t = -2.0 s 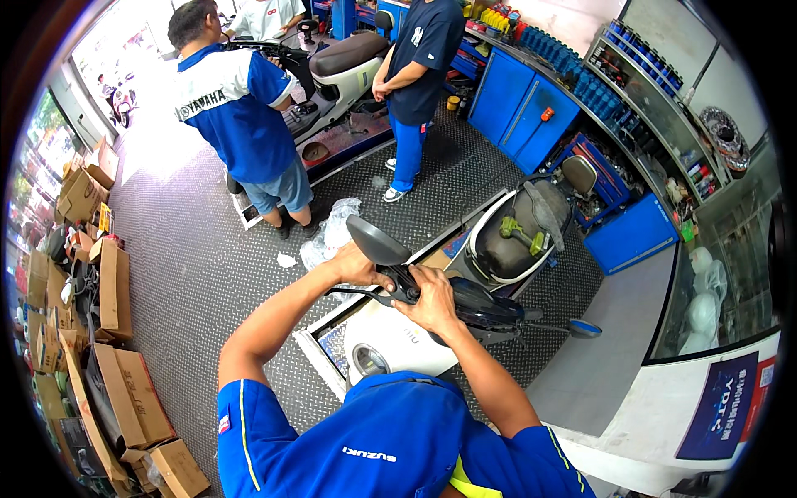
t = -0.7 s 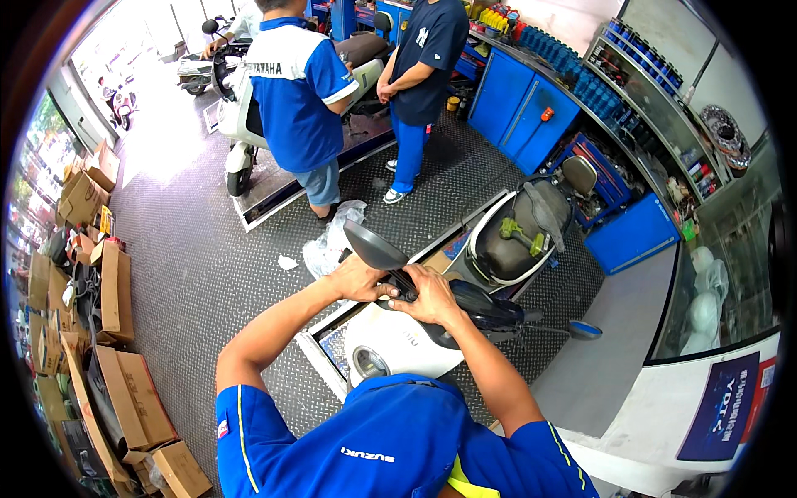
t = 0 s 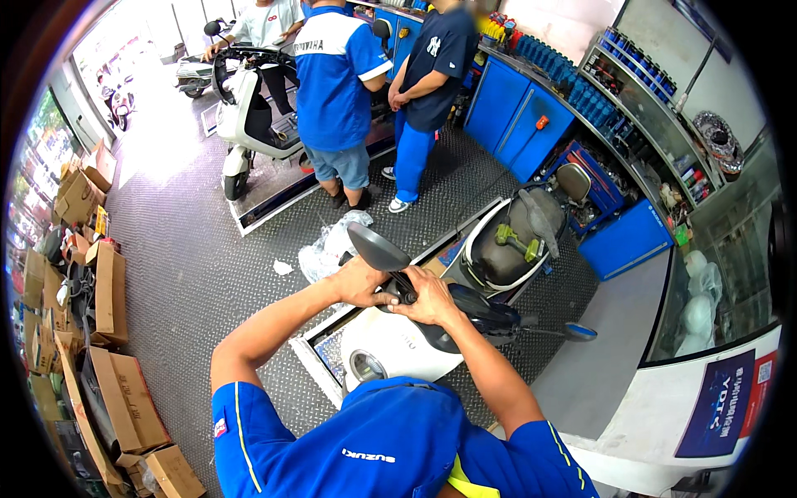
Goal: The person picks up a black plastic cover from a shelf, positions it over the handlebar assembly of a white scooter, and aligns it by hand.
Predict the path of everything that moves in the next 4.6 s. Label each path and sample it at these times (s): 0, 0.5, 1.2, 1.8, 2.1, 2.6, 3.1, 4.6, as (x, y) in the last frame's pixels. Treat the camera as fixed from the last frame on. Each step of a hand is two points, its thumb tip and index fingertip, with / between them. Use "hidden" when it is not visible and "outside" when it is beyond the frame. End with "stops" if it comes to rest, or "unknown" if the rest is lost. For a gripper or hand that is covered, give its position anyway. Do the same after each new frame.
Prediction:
scooter handlebar assembly with black plastic cover: (463, 310) (464, 309) (445, 311) (456, 314) (451, 314) (452, 314) (451, 312) (444, 302)
left hand: (395, 300)/(397, 271) (396, 302)/(393, 280) (414, 334)/(405, 326) (435, 315)/(423, 297) (437, 314)/(425, 295) (420, 271)/(427, 276) (423, 272)/(428, 272) (450, 338)/(456, 343)
right hand: (393, 307)/(402, 270) (394, 309)/(403, 269) (480, 327)/(505, 304) (499, 347)/(535, 315) (494, 352)/(510, 304) (478, 364)/(506, 333) (475, 361)/(505, 335) (473, 365)/(499, 329)

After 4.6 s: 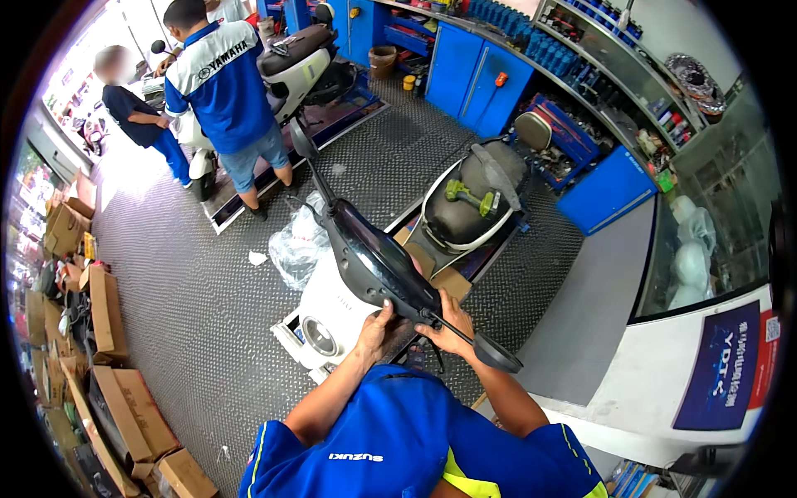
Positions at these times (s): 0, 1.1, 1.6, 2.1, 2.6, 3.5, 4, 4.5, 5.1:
left hand: (386, 301)/(400, 306) (392, 299)/(407, 286) (361, 287)/(384, 282) (353, 230)/(363, 233) (358, 232)/(368, 238) (387, 278)/(398, 281) (381, 277)/(394, 277) (377, 276)/(391, 273) (379, 278)/(398, 275)
right hand: (417, 328)/(443, 287) (417, 323)/(441, 282) (421, 322)/(445, 284) (421, 322)/(447, 283) (422, 323)/(450, 285) (399, 320)/(434, 294) (417, 324)/(435, 297) (408, 338)/(442, 297) (408, 323)/(437, 294)

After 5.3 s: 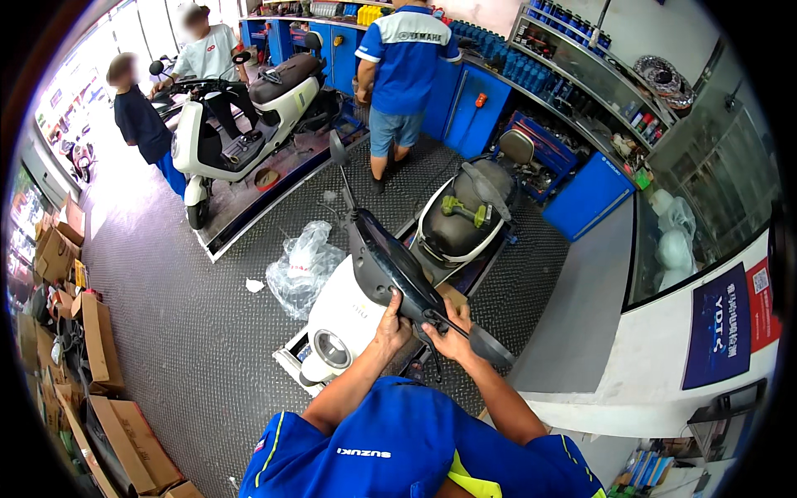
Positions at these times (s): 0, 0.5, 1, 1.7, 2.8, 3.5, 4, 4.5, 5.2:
left hand: (395, 290)/(411, 287) (399, 291)/(416, 288) (401, 289)/(414, 287) (381, 287)/(397, 287) (369, 329)/(386, 328) (424, 352)/(424, 345) (424, 355)/(421, 350) (423, 354)/(420, 342) (385, 289)/(402, 288)
right hand: (425, 326)/(448, 298) (423, 325)/(446, 298) (416, 321)/(445, 297) (477, 323)/(489, 315) (486, 355)/(484, 356) (425, 357)/(421, 347) (432, 348)/(426, 340) (430, 347)/(426, 340) (418, 357)/(434, 346)

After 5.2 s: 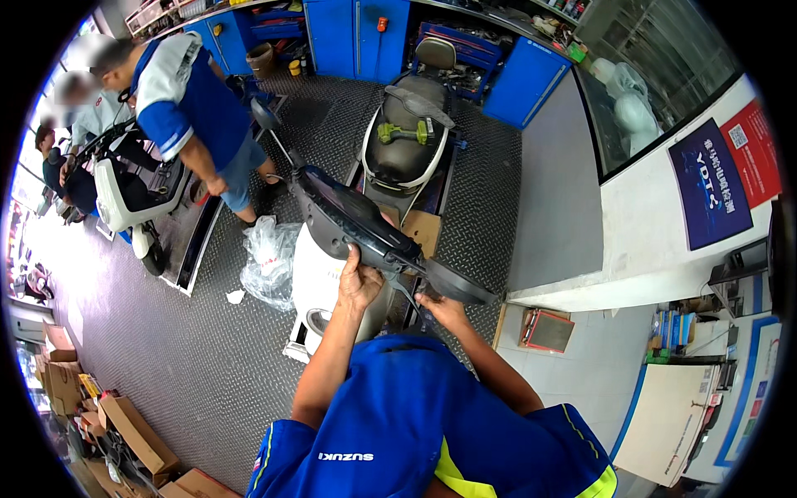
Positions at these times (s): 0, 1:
left hand: (351, 244)/(369, 236) (326, 257)/(341, 258)
right hand: (416, 297)/(426, 279) (497, 281)/(497, 270)

